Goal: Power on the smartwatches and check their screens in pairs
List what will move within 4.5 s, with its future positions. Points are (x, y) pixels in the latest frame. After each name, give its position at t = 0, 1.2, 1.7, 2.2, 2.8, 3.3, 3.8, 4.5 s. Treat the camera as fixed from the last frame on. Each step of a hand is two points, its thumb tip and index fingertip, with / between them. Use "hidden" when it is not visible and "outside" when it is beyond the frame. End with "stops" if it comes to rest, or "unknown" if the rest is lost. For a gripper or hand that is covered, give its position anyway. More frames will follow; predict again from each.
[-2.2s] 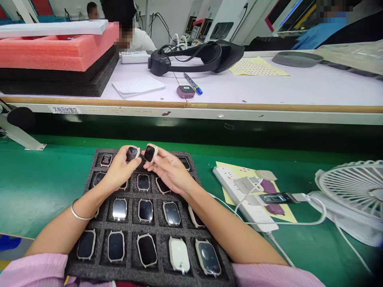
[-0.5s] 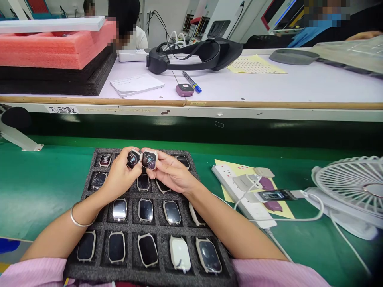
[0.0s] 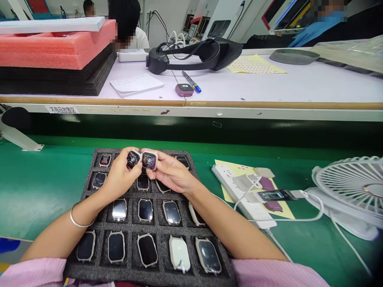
smartwatch with cream case: (150, 160) (150, 160) (150, 160) (151, 156) (154, 155) stops
left hand: (141, 163)/(139, 152) (141, 162)/(139, 151) (141, 162)/(139, 151) (139, 152)/(135, 146) (140, 156)/(134, 145) (140, 162)/(137, 151) (142, 160)/(137, 152) (143, 165)/(139, 150)
right hand: (155, 163)/(143, 151) (156, 163)/(143, 153) (156, 163)/(144, 152) (156, 149)/(147, 147) (153, 158)/(151, 147) (151, 159)/(150, 149) (152, 163)/(150, 149) (151, 164)/(152, 148)

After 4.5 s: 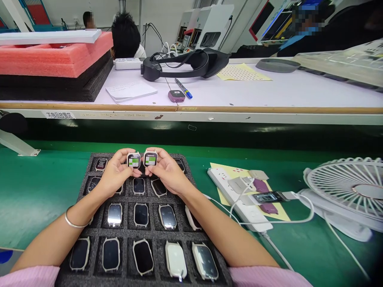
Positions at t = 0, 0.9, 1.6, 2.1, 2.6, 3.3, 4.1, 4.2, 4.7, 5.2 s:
smartwatch with cream case: (134, 160) (135, 164) (135, 162) (180, 274) (91, 178) (125, 154) (124, 155) (125, 156) stops
smartwatch with cream case: (151, 159) (151, 160) (149, 161) (144, 159) outside (152, 151) (144, 151) (142, 154) stops

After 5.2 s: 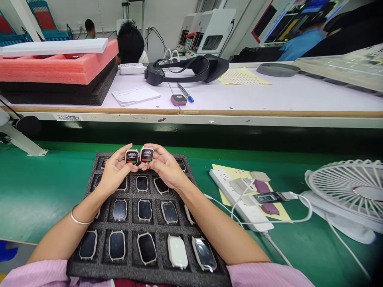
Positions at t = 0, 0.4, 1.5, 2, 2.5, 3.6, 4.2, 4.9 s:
smartwatch with cream case: (132, 157) (131, 157) (134, 160) (134, 160) (133, 157) (130, 72) (136, 46) (131, 164)
smartwatch with cream case: (147, 155) (146, 155) (148, 156) (148, 157) (146, 154) (161, 66) (178, 38) (147, 162)
left hand: (135, 164)/(132, 145) (135, 164)/(132, 146) (134, 163)/(134, 149) (132, 163)/(134, 149) (131, 162)/(133, 146) (146, 89)/(131, 35) (154, 73)/outside (139, 168)/(134, 150)
right hand: (147, 165)/(145, 147) (147, 166)/(144, 147) (144, 162)/(145, 149) (144, 163)/(145, 150) (147, 155)/(144, 147) (161, 87)/(159, 40) (175, 62)/(167, 4) (147, 166)/(144, 154)

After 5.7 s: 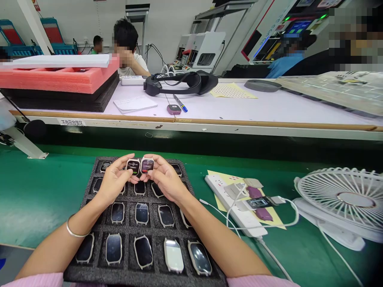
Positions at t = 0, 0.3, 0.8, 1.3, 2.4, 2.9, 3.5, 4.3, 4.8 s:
smartwatch with cream case: (147, 165) (149, 165) (149, 165) (151, 168) (159, 167) stops
smartwatch with cream case: (97, 185) (97, 185) (97, 185) (97, 185) (100, 184) (121, 175) (125, 171) stops
smartwatch with cream case: (177, 170) (177, 170) (177, 170) (177, 170) (176, 169) (161, 165) (141, 171) stops
left hand: (136, 170)/(134, 155) (135, 168)/(131, 156) (133, 163)/(132, 155) (138, 168)/(136, 159) (101, 182)/(93, 185) (124, 179)/(122, 173) (133, 173)/(131, 166) (135, 174)/(132, 162) (135, 174)/(132, 162)
right hand: (146, 172)/(145, 158) (149, 165)/(147, 158) (148, 172)/(146, 158) (145, 167)/(146, 161) (176, 167)/(179, 168) (154, 165)/(159, 162) (141, 177)/(138, 164) (145, 175)/(136, 164) (145, 176)/(135, 167)

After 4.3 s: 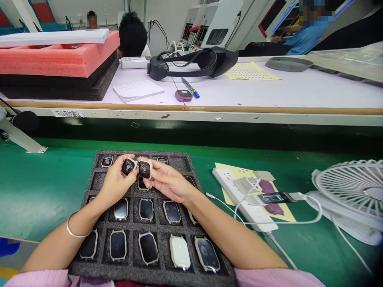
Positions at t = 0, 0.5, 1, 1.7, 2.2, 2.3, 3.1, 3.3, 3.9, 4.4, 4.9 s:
smartwatch with cream case: (128, 167) (129, 167) (129, 167) (129, 168) (130, 168) (130, 168) (131, 167) (134, 166) stops
smartwatch with cream case: (145, 169) (144, 170) (145, 170) (145, 171) (146, 170) (146, 170) (147, 167) (152, 164) stops
left hand: (138, 170)/(135, 157) (138, 170)/(134, 157) (138, 170)/(135, 158) (138, 170)/(135, 158) (138, 170)/(135, 158) (138, 169)/(135, 157) (141, 170)/(135, 157) (137, 161)/(133, 153) (138, 169)/(135, 159) (138, 171)/(135, 161) (141, 172)/(136, 161)
right hand: (150, 172)/(139, 160) (149, 173)/(138, 163) (150, 173)/(139, 160) (151, 174)/(139, 161) (151, 173)/(140, 161) (151, 173)/(140, 160) (151, 169)/(142, 157) (154, 160)/(147, 155) (150, 171)/(147, 159) (149, 169)/(147, 159) (148, 174)/(146, 159)

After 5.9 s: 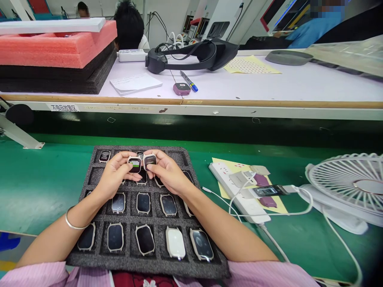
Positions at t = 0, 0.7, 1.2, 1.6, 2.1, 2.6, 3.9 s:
smartwatch with cream case: (135, 164) (133, 161) hidden (66, 198) (126, 156) (133, 156) (133, 156)
smartwatch with cream case: (150, 162) (148, 160) (147, 165) (149, 160) (151, 155) stops
right hand: (145, 166)/(144, 155) (147, 168)/(144, 153) (140, 178)/(139, 152) unknown

